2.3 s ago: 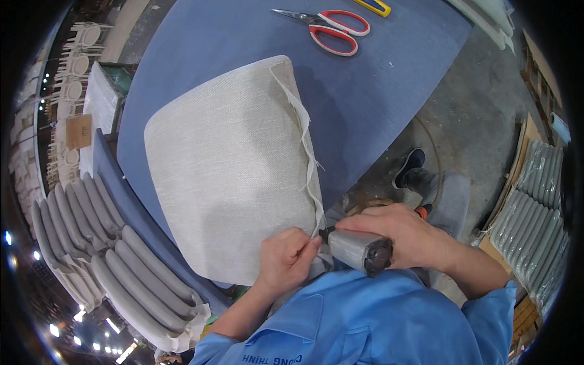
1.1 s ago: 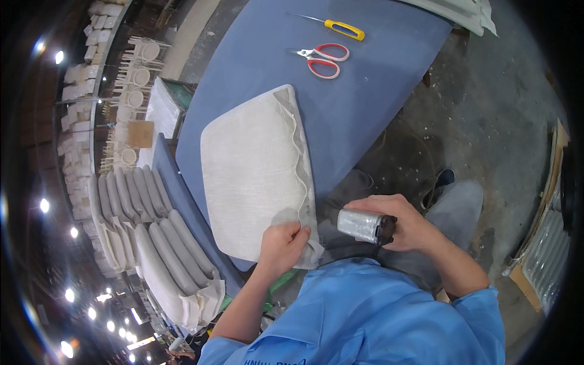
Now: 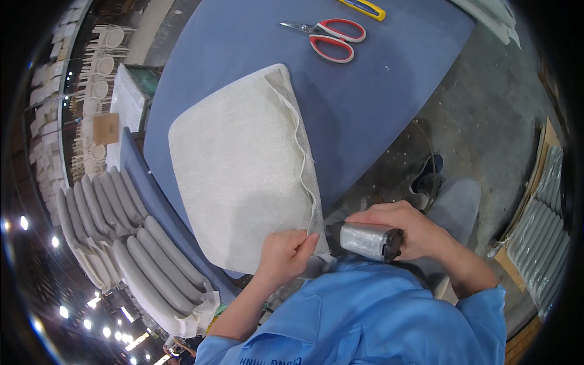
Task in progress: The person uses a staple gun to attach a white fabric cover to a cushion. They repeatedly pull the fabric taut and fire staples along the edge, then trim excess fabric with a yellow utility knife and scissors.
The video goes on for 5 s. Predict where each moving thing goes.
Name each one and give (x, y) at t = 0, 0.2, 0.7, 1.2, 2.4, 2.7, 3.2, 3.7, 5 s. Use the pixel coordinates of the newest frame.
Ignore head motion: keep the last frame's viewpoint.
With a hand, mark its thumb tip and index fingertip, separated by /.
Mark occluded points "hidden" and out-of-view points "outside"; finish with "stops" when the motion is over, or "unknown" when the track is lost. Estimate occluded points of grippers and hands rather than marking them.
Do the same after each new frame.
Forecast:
white fabric-covered cushion: (245, 172) (244, 169) (244, 168) (244, 173) (244, 171) (243, 170) (243, 176) (247, 171) (221, 152)
silver pneumatic staple gun: (369, 241) (364, 243) (361, 246) (357, 242) (360, 251) (353, 252) (390, 236) (393, 223) (389, 187)
left hand: (317, 235)/(302, 251) (317, 238)/(300, 254) (319, 238)/(302, 253) (317, 236)/(303, 250) (317, 237)/(302, 251) (320, 236)/(307, 248) (323, 231)/(303, 252) (318, 217)/(304, 239) (220, 225)/(224, 234)
right hand: (373, 255)/(349, 219) (368, 256)/(344, 220) (369, 260)/(340, 222) (366, 252)/(341, 219) (369, 265)/(340, 227) (363, 262)/(336, 228) (386, 250)/(374, 212) (388, 234)/(375, 203) (372, 212)/(370, 178)

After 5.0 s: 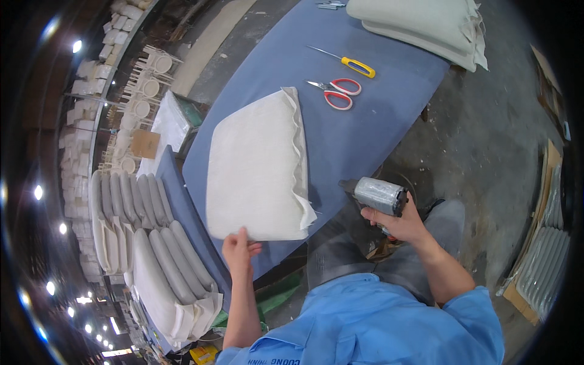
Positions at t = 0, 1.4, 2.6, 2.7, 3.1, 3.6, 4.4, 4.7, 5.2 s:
white fabric-covered cushion: (257, 171) (265, 163) (265, 162) (265, 162) (264, 164) stops
silver pneumatic staple gun: (378, 196) (384, 209) (337, 217) (337, 216) (332, 217) (341, 211) (334, 217) (333, 216) (355, 218)
left hand: (244, 227)/(246, 237) (301, 204)/(290, 217) (308, 210)/(296, 223) (308, 209)/(295, 222) (310, 210)/(300, 222) (310, 206)/(300, 216) (312, 206)/(305, 214) (314, 204)/(307, 214) (309, 214)/(296, 223)
right hand: (364, 214)/(365, 191) (367, 225)/(366, 196) (338, 230)/(326, 199) (337, 230)/(325, 198) (334, 226)/(323, 201) (346, 225)/(326, 196) (339, 225)/(321, 201) (338, 226)/(323, 205) (356, 230)/(338, 201)

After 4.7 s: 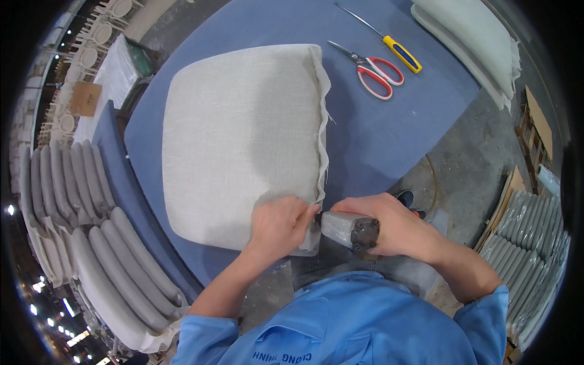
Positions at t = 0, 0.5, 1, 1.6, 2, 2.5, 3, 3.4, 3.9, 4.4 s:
silver pneumatic staple gun: (349, 230) (378, 236) (358, 237) (348, 235) (359, 239) (351, 243) (374, 239) (356, 245) (345, 246) (361, 250)
left hand: (316, 207)/(302, 216) (311, 221)/(291, 231) (308, 217)/(294, 228) (309, 213)/(298, 223) (307, 213)/(292, 221) (313, 214)/(298, 222) (305, 225)/(291, 231) (305, 227)/(290, 234) (311, 224)/(298, 231) (305, 232)/(289, 238)
right hand: (354, 241)/(336, 214) (375, 247)/(364, 216) (361, 248)/(341, 215) (352, 243)/(334, 216) (364, 254)/(342, 219) (355, 254)/(335, 223) (368, 255)/(357, 220) (362, 259)/(340, 225) (349, 259)/(331, 228) (365, 264)/(345, 230)

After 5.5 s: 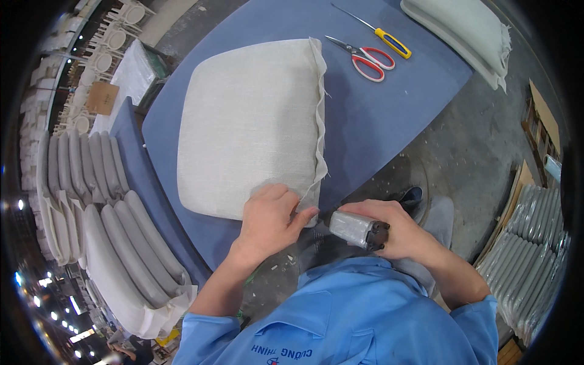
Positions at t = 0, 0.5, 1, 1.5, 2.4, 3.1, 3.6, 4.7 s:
white fabric-covered cushion: (252, 130) (251, 130) (262, 132) (259, 128) (186, 58) (120, 121) (156, 186) (148, 193)
silver pneumatic staple gun: (357, 230) (343, 228) (413, 247) (461, 243) (407, 137) (362, 102) stops
left hand: (307, 206)/(293, 210) (311, 208)/(299, 214) (302, 183)/(287, 187) (296, 163)/(285, 170) (171, 130)/(132, 108) (97, 183)/(103, 173) (101, 272)/(100, 253) (99, 263)/(114, 254)
right hand: (361, 243)/(343, 208) (352, 239)/(331, 210) (367, 233)/(367, 200) (385, 215)/(396, 188) (344, 98)/(343, 95) (302, 54)/(315, 49) outside/(215, 8) outside/(160, 4)

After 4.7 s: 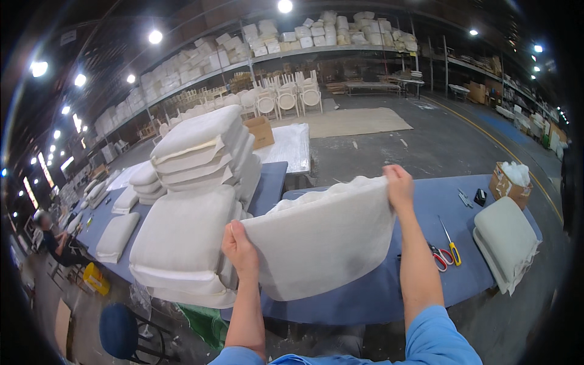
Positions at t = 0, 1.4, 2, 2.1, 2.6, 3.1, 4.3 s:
white fabric-covered cushion: (318, 237) (358, 245) (349, 259) (347, 258) (343, 261) (348, 262) (376, 263)
silver pneumatic staple gun: (425, 264) (425, 264) (425, 264) (425, 264) (425, 264) (425, 264) (436, 259)
yellow-handled long blade tool: (453, 248) (447, 245) (500, 212) (516, 202) (493, 186) (507, 180) (472, 243)
left hand: (233, 221)/(245, 232) (372, 234)/(363, 213) (388, 263)/(391, 231) (391, 262)/(393, 230) (394, 266)/(397, 235) (392, 268)/(392, 239) (380, 275)/(377, 249)
right hand: (385, 164)/(383, 168) (438, 252)/(446, 249) (484, 214)/(484, 206) (503, 204)/(503, 195) (469, 194)/(472, 183) (469, 188)/(467, 185) (454, 241)/(453, 244)

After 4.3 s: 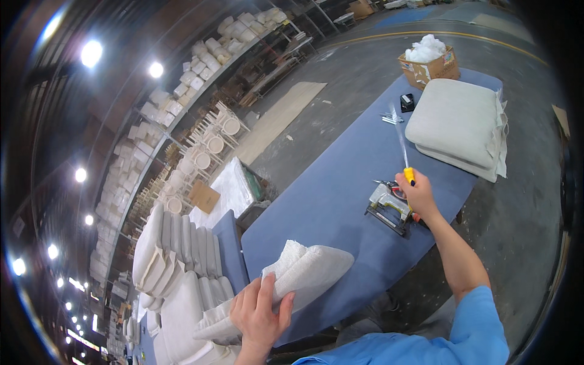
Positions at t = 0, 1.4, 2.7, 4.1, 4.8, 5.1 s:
white fabric-covered cushion: (278, 287) (271, 307) (256, 269) (250, 275) (258, 276) (262, 269)
silver pneumatic staple gun: (391, 206) (372, 225) stops
yellow-handled long blade tool: (409, 173) (380, 158) (345, 188) (295, 160) (340, 227) (327, 186)
left hand: (292, 293)/(270, 276) (311, 310)/(295, 292) (271, 232)/(265, 229) (283, 239)/(273, 231) (190, 303)/(198, 291) (220, 330)/(214, 308)
right hand: (394, 178)/(398, 179) (337, 149)/(352, 185) (330, 171)/(329, 189) (274, 153)/(293, 163) (325, 205)/(323, 213) (302, 160)/(304, 172)

